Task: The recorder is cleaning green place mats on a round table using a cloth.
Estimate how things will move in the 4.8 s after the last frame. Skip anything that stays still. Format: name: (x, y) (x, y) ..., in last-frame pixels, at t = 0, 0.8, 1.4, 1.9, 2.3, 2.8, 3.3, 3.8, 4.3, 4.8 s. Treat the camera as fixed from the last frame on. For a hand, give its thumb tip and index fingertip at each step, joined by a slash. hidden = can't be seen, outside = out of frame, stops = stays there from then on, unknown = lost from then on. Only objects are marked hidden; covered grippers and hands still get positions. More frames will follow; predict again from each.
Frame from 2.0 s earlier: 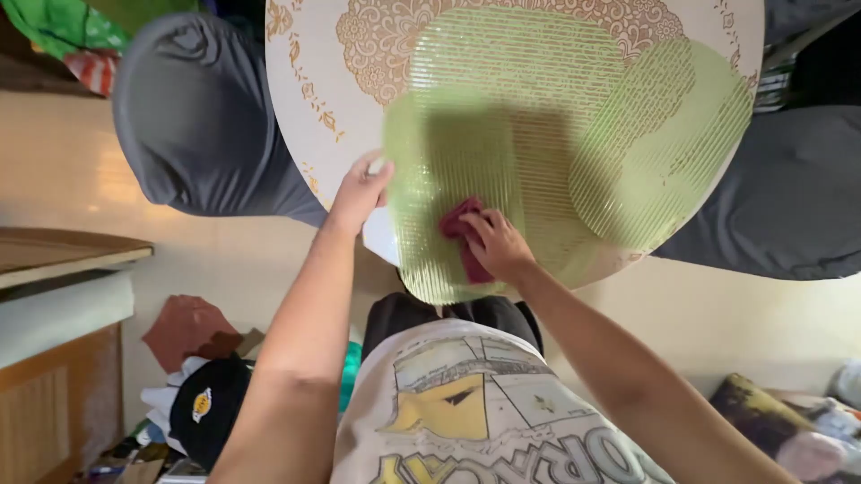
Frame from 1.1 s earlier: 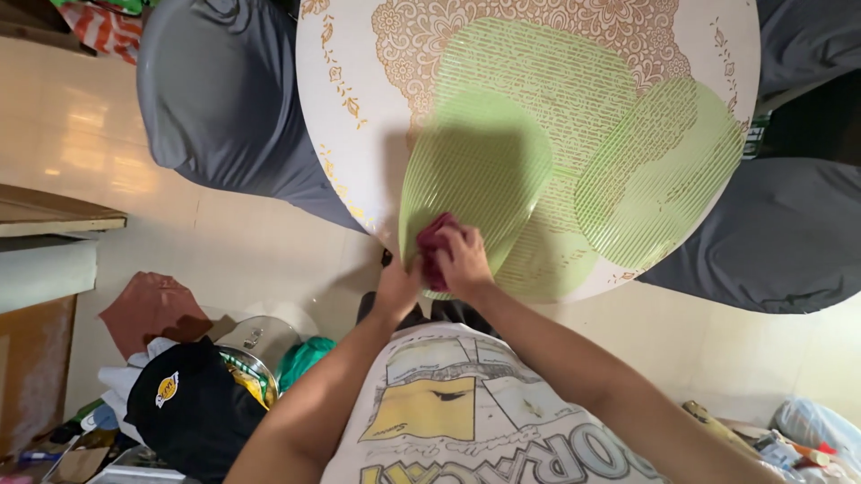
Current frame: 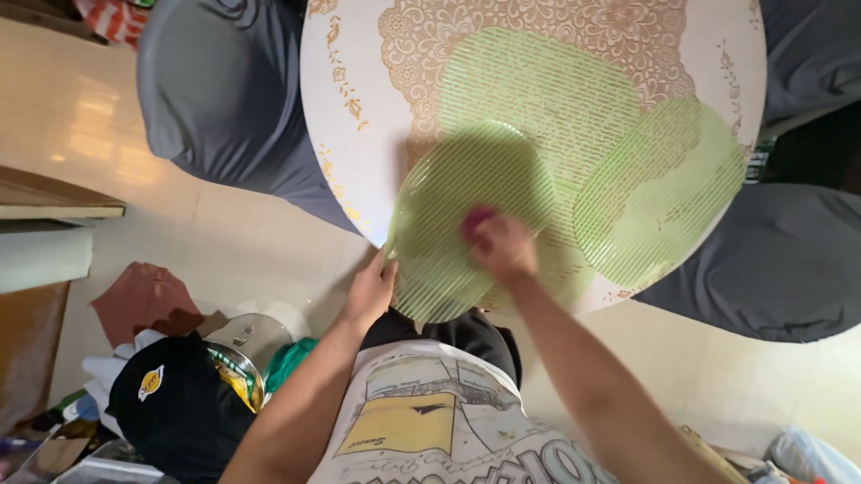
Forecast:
magenta cloth: (479, 223) (535, 152) (519, 163) (460, 235) (423, 246) (519, 198) (530, 182) (435, 260) (520, 229) (510, 304)
green ribbed place mat: (471, 219) (462, 245) (458, 242) (455, 244) (463, 227) (449, 221) (448, 224) (445, 231) (369, 188) (468, 125)
left hand: (393, 264)/(391, 239) (390, 263)/(389, 257) (376, 263)/(379, 263) (374, 267)/(379, 264) (381, 248)/(381, 238) (369, 258)/(372, 253) (366, 262)/(365, 250) (363, 270)/(363, 255) (331, 273)/(342, 268) (396, 246)/(400, 224)
right hand: (475, 247)/(481, 232) (517, 147)/(522, 147) (506, 172)/(515, 169) (451, 254)/(457, 246) (417, 259)/(427, 248) (510, 202)/(519, 200) (511, 192)/(518, 189) (434, 282)/(436, 269) (542, 195)/(543, 196) (502, 239)/(492, 251)

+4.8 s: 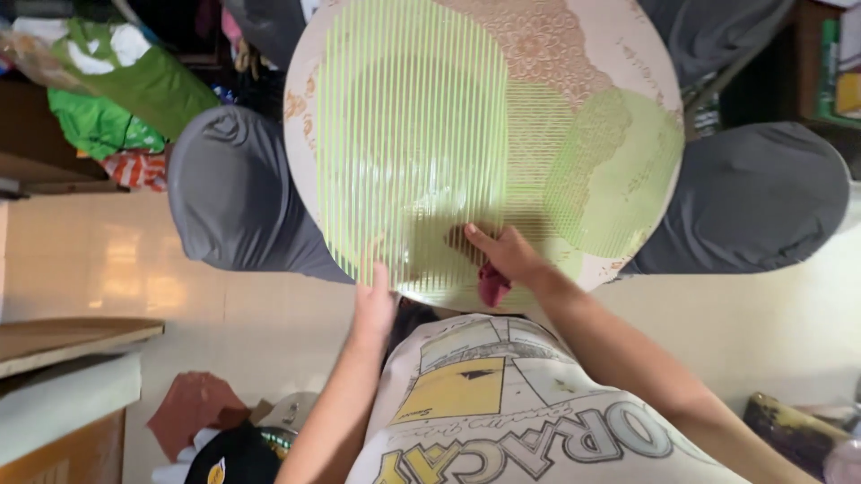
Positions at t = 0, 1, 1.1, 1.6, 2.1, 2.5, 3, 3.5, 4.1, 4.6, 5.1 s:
magenta cloth: (492, 282) (574, 204) (539, 203) (485, 153) (461, 205) (455, 267) (478, 256) (511, 279) (509, 312) (392, 308) (488, 199)
green ribbed place mat: (410, 141) (430, 233) (415, 243) (411, 261) (427, 276) (431, 278) (390, 270) (425, 258) (414, 250) (422, 249) (415, 239)
left hand: (378, 258)/(379, 241) (314, 240)/(348, 242) (294, 251)/(337, 254) (348, 297)/(350, 286) (363, 310)/(365, 296) (363, 313)/(369, 304) (329, 317)/(329, 305) (353, 323)/(368, 314) (364, 303)/(363, 291) (366, 308)/(368, 299) (365, 312)/(369, 301)
right hand: (467, 226)/(465, 242) (518, 214)/(524, 212) (494, 221)/(498, 209) (476, 139)/(492, 131) (463, 221)/(460, 209) (458, 289)/(455, 279) (479, 268)/(479, 253) (526, 224)/(479, 236) (474, 288)/(478, 301) (403, 316)/(398, 303) (487, 211)/(488, 193)

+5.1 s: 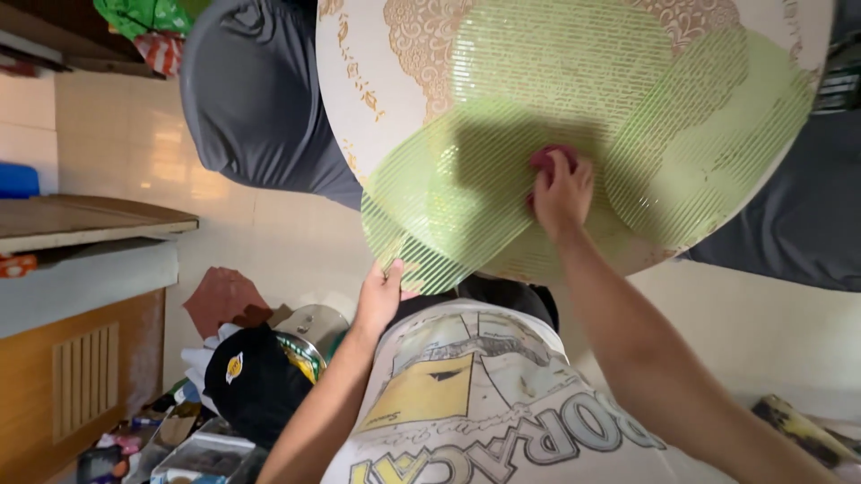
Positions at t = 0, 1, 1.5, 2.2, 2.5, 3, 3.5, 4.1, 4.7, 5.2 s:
magenta cloth: (550, 163) (424, 219) (451, 155) (523, 116) (458, 218) (453, 229) (564, 197) (651, 248) (621, 152) (432, 225)
green ribbed place mat: (461, 195) (471, 218) (484, 219) (473, 206) (466, 193) (463, 197) (417, 182) (527, 113) (513, 224) (492, 223)
left hand: (398, 264)/(403, 253) (403, 257)/(407, 253) (411, 263)/(417, 260) (396, 251)/(404, 250) (394, 240)/(401, 240) (392, 241)/(402, 239) (362, 255)/(375, 248) (343, 208)/(335, 168) (428, 235)/(436, 228) (421, 254)/(425, 240)
right hand: (547, 176)/(553, 155) (433, 237)/(422, 215) (458, 172)/(441, 160) (520, 128)/(509, 121) (464, 240)/(453, 224) (461, 245)/(452, 234) (571, 181)/(566, 156) (587, 208)/(571, 192) (595, 186)/(581, 148) (431, 240)/(433, 212)

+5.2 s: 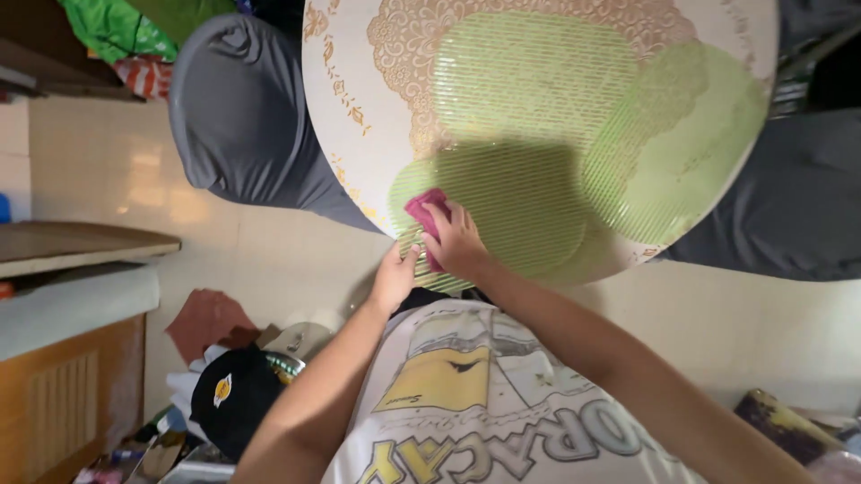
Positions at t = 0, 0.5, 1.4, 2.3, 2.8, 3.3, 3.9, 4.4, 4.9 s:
magenta cloth: (429, 218) (533, 147) (539, 214) (543, 220) (464, 195) (447, 108) (482, 89) (555, 201) (543, 186)
green ribbed place mat: (487, 215) (485, 208) (339, 83) (403, 116) (406, 119) (404, 118) (426, 114) (421, 115) (402, 106)
left hand: (418, 248)/(422, 234) (416, 247)/(421, 239) (297, 220)/(308, 173) (453, 195)/(446, 170) (448, 207)/(453, 165) (462, 210)/(440, 154) (463, 216)/(453, 157) (471, 214)/(453, 155) (590, 236)/(560, 172)
right hand: (428, 234)/(430, 205) (532, 158)/(538, 140) (540, 226)/(542, 199) (540, 240)/(544, 207) (481, 217)/(469, 192) (456, 124)/(455, 93) (490, 106)/(490, 76) (553, 223)/(563, 192) (673, 268)/(684, 257)

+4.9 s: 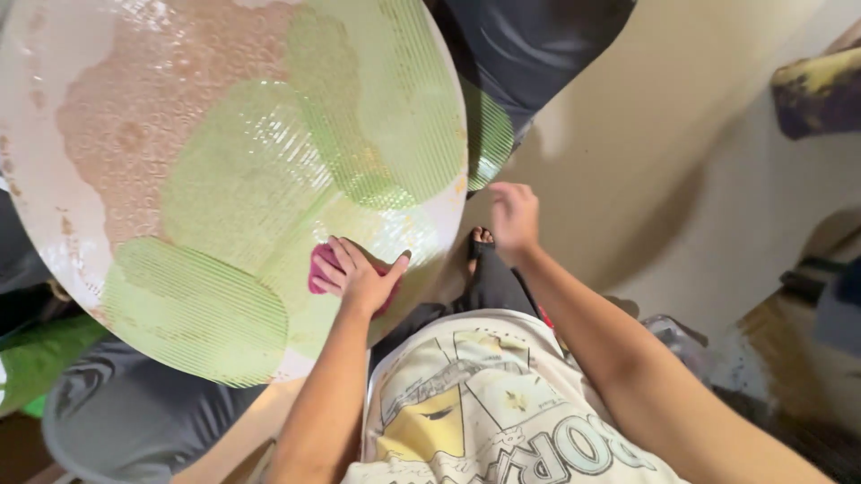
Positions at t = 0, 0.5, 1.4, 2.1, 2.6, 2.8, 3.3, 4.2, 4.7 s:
magenta cloth: (331, 273) (345, 256) (347, 260) (376, 301) (346, 345) (365, 366) (357, 366) (358, 330) (431, 308)
green ribbed place mat: (487, 137) (484, 123) (520, 103) (591, 49) (222, 361) (258, 345) (311, 264) (274, 299) (321, 264)
left hand: (406, 261)/(339, 239) (422, 253)/(343, 231) (425, 252)/(346, 231) (391, 315)/(336, 279) (335, 369)/(320, 345) (362, 372)/(351, 343) (349, 376)/(349, 368) (318, 336)/(294, 317) (281, 316)/(226, 312)
right hand: (498, 201)/(494, 186) (497, 164)/(503, 168) (551, 140)/(558, 133) (675, 137)/(676, 109) (304, 347)/(270, 370) (332, 317)/(303, 333) (394, 230)/(384, 215) (349, 327)/(347, 291) (421, 285)/(420, 264)

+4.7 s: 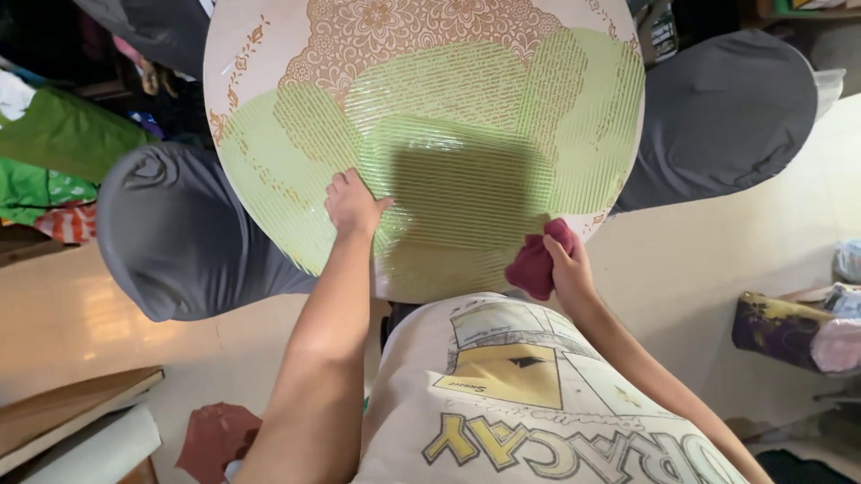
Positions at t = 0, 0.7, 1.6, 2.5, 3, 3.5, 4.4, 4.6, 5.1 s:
magenta cloth: (538, 262) (456, 228) (505, 156) (419, 182) (451, 175) (518, 198) (543, 219) (531, 247) (575, 267)
green ribbed place mat: (460, 183) (463, 220) (471, 210) (479, 198) (473, 205) (471, 199) (474, 216) stops
left hand: (391, 206)/(349, 175) (425, 277)/(406, 222) (438, 284)/(398, 214) (440, 284)/(400, 216) (439, 284)/(398, 216) (437, 285)/(393, 213) (451, 196)/(435, 145) (456, 190)/(438, 137) (448, 194)/(427, 145)
right hand: (549, 238)/(548, 225) (447, 228)/(463, 204) (495, 167)/(511, 151) (427, 196)/(430, 176) (449, 195)/(453, 176) (511, 211)/(517, 198) (541, 219)/(551, 206) (531, 245)/(538, 231) (578, 260)/(580, 249)

